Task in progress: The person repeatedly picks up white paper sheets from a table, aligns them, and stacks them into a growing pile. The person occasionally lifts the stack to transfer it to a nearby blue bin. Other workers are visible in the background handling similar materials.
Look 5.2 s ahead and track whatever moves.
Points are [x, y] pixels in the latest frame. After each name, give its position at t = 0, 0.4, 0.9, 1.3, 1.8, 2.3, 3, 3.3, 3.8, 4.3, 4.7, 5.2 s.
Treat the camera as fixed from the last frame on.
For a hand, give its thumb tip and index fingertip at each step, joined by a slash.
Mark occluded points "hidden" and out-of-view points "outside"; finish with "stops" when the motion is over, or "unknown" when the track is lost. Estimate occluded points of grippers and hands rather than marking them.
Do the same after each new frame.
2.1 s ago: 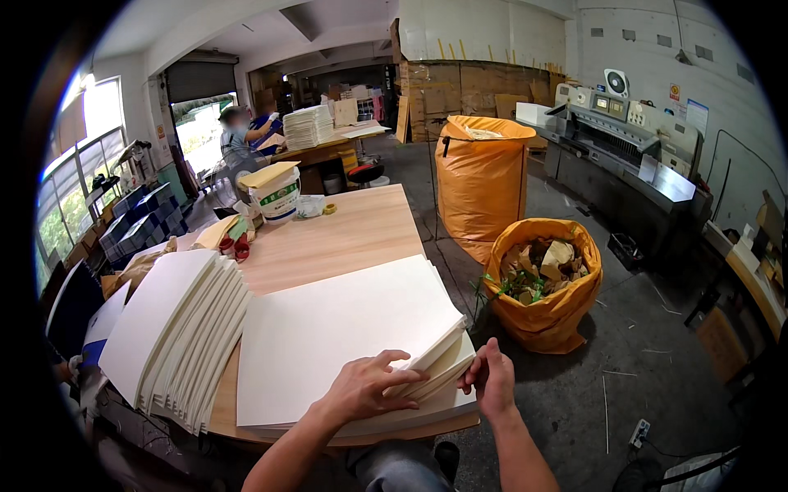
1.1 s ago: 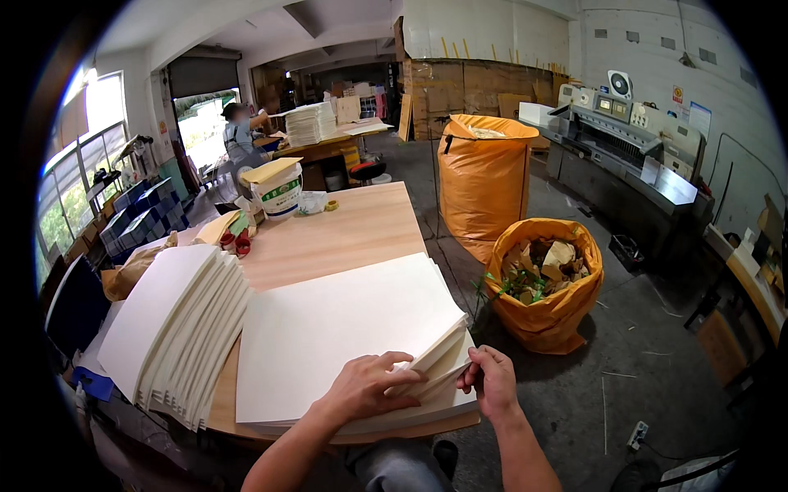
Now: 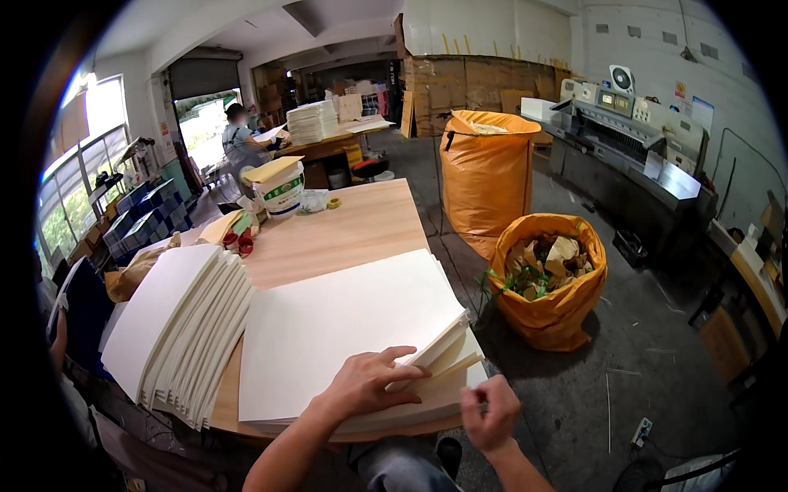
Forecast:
left hand: [417, 399]/[423, 376] [419, 414]/[433, 375] [262, 423]/[247, 390] [401, 408]/[399, 366] [401, 383]/[400, 365] [401, 385]/[399, 367] [402, 394]/[401, 370] [406, 402]/[405, 373] [412, 405]/[407, 372] [412, 399]/[403, 349] [415, 397]/[404, 351] [416, 397]/[410, 353]
right hand: [461, 389]/[474, 393] [414, 427]/[418, 398] [416, 424]/[435, 402] [415, 417]/[425, 395] [420, 408]/[434, 381] [419, 410]/[432, 390] [440, 392]/[449, 386] [474, 371]/[477, 376] [485, 354]/[482, 355] [492, 365]/[495, 372] [477, 362]/[474, 353] [470, 368]/[483, 348]

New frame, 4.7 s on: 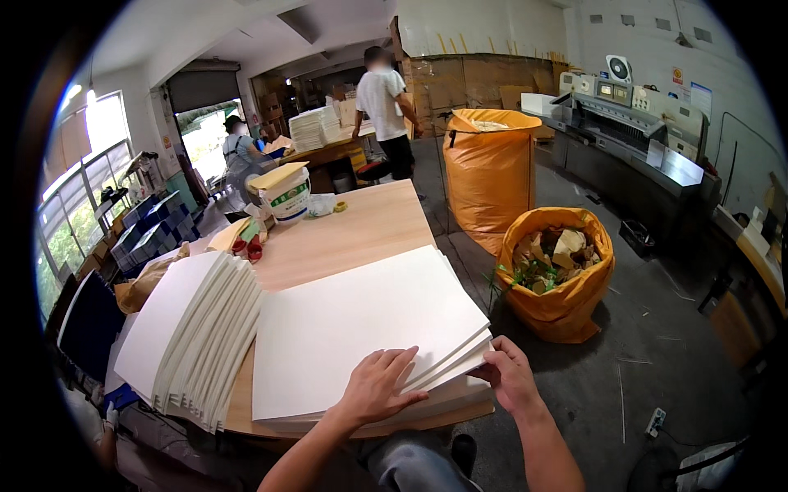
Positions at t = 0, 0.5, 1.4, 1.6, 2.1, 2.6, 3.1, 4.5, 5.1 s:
left hand: [427, 391]/[414, 346] [428, 391]/[420, 348] [415, 385]/[431, 368] [421, 397]/[430, 370] [418, 395]/[432, 370] [407, 390]/[433, 375] [419, 395]/[426, 373] [413, 384]/[430, 367] [422, 400]/[444, 376]
right hand: [487, 355]/[484, 346] [481, 361]/[493, 340] [479, 338]/[481, 356] [482, 339]/[475, 352] [486, 339]/[471, 354] [485, 345]/[475, 360] [491, 340]/[482, 359] [488, 342]/[485, 361] [423, 415]/[430, 390]

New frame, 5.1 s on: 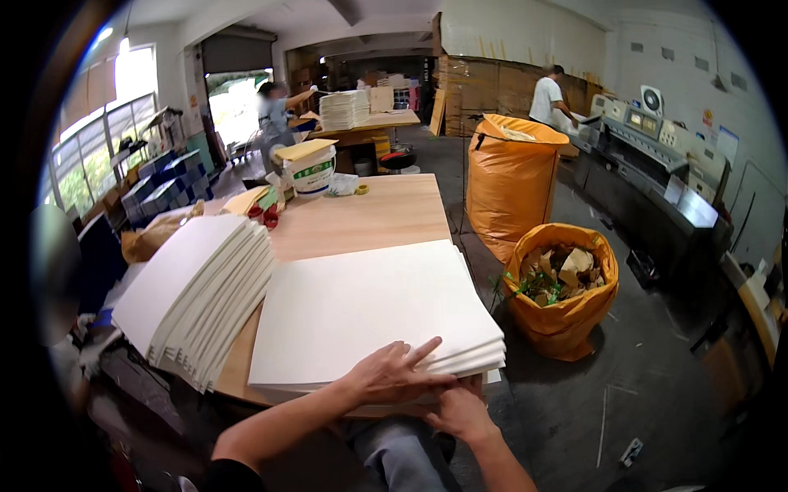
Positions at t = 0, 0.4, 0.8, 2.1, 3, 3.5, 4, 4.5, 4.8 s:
bundle of white paper sheets: [372, 309] [365, 310] [368, 320] [375, 318] [166, 233] [177, 273] [175, 272] stops
left hand: [423, 387]/[449, 367] [320, 379]/[323, 352] [302, 407]/[297, 399] [329, 388]/[323, 368] [137, 313]/[137, 299] [150, 325]/[157, 321] [139, 322]/[150, 313] [176, 327]/[168, 314] [171, 326]/[164, 317]
right hand: [420, 403]/[431, 380] [418, 401]/[444, 383] [443, 396]/[468, 382] [453, 389]/[461, 365] [207, 250]/[204, 246] [203, 274]/[205, 279] [498, 403]/[498, 407] [514, 362]/[512, 356] [508, 368]/[506, 366]

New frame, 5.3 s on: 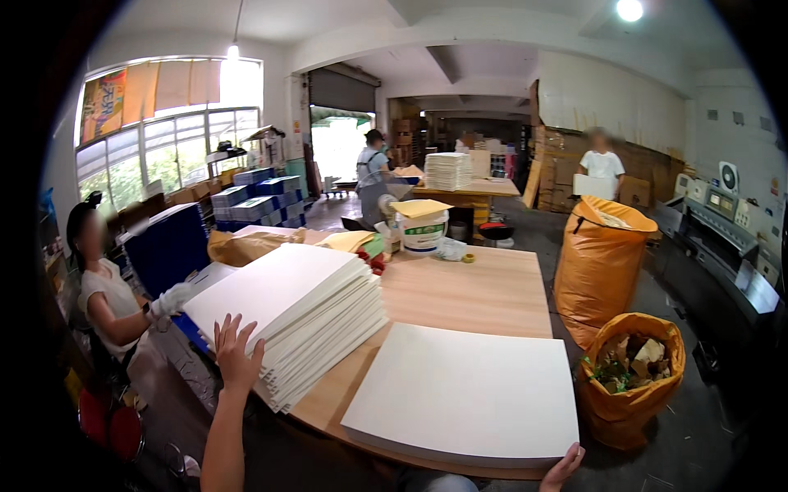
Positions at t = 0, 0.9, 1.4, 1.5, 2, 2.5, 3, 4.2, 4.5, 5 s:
left hand: [259, 343]/[254, 330] [512, 444]/[513, 440] [508, 437]/[516, 427] [511, 443]/[518, 427] [511, 444]/[520, 420] [513, 452]/[523, 429] [515, 453]/[525, 431] [507, 458]/[531, 434] [515, 450]/[529, 419] [517, 436]/[542, 429]
right hand: [573, 445]/[569, 446] [573, 455]/[576, 464] [573, 416]/[575, 433] [569, 416]/[572, 432] [575, 408]/[571, 426] [579, 407]/[577, 429] [579, 405]/[577, 425] [512, 474]/[519, 457] [524, 465]/[533, 452] [573, 430]/[577, 445]

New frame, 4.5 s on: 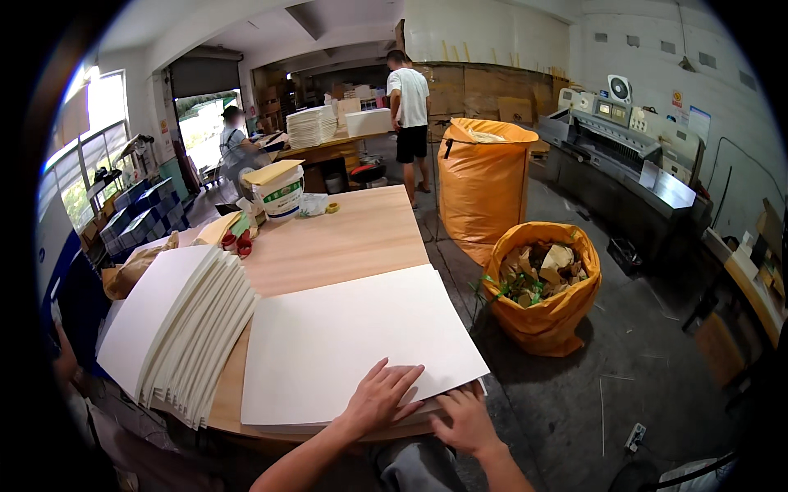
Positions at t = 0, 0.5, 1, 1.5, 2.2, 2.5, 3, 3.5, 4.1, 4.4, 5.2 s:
left hand: [420, 402]/[420, 365] [414, 386]/[438, 374] [424, 407]/[432, 378] [414, 399]/[429, 375] [421, 404]/[425, 378] [413, 387]/[424, 369] [417, 401]/[427, 374] [419, 401]/[429, 378] [423, 407]/[433, 373] [424, 399]/[418, 363] [414, 382]/[437, 374]
right hand: [436, 415]/[442, 398] [475, 368]/[488, 381] [471, 351]/[478, 371] [477, 348]/[480, 372] [473, 350]/[476, 371] [468, 353]/[471, 373] [474, 350]/[477, 370] [471, 349]/[473, 370] [432, 420]/[433, 400] [440, 413]/[443, 396] [465, 358]/[470, 370]

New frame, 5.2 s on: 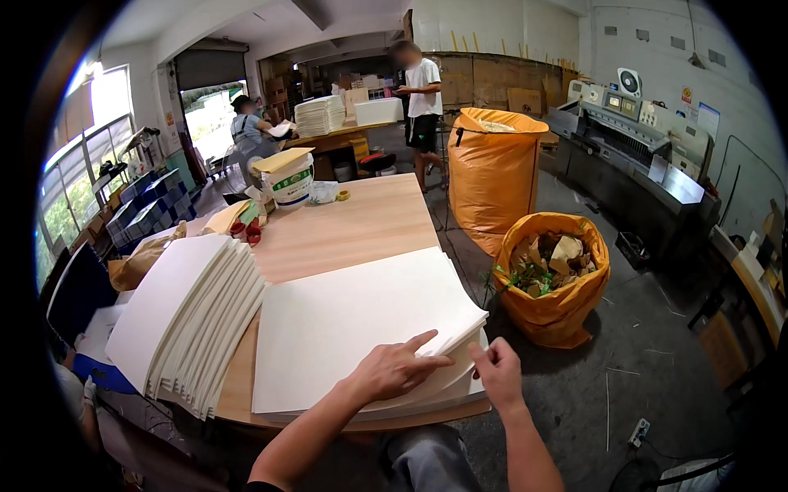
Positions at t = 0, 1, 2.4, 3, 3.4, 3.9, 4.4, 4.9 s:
left hand: [427, 369]/[451, 361] [429, 376]/[453, 355] [433, 388]/[443, 365] [434, 391]/[444, 366] [433, 391]/[450, 366] [438, 384]/[448, 348] [433, 368]/[461, 354] [438, 379]/[452, 361]
right hand: [479, 345]/[484, 358] [493, 340]/[484, 362] [485, 340]/[486, 358] [487, 340]/[484, 356] [466, 387]/[471, 375] [448, 401]/[451, 385] [484, 363]/[496, 375] [480, 347]/[484, 365]

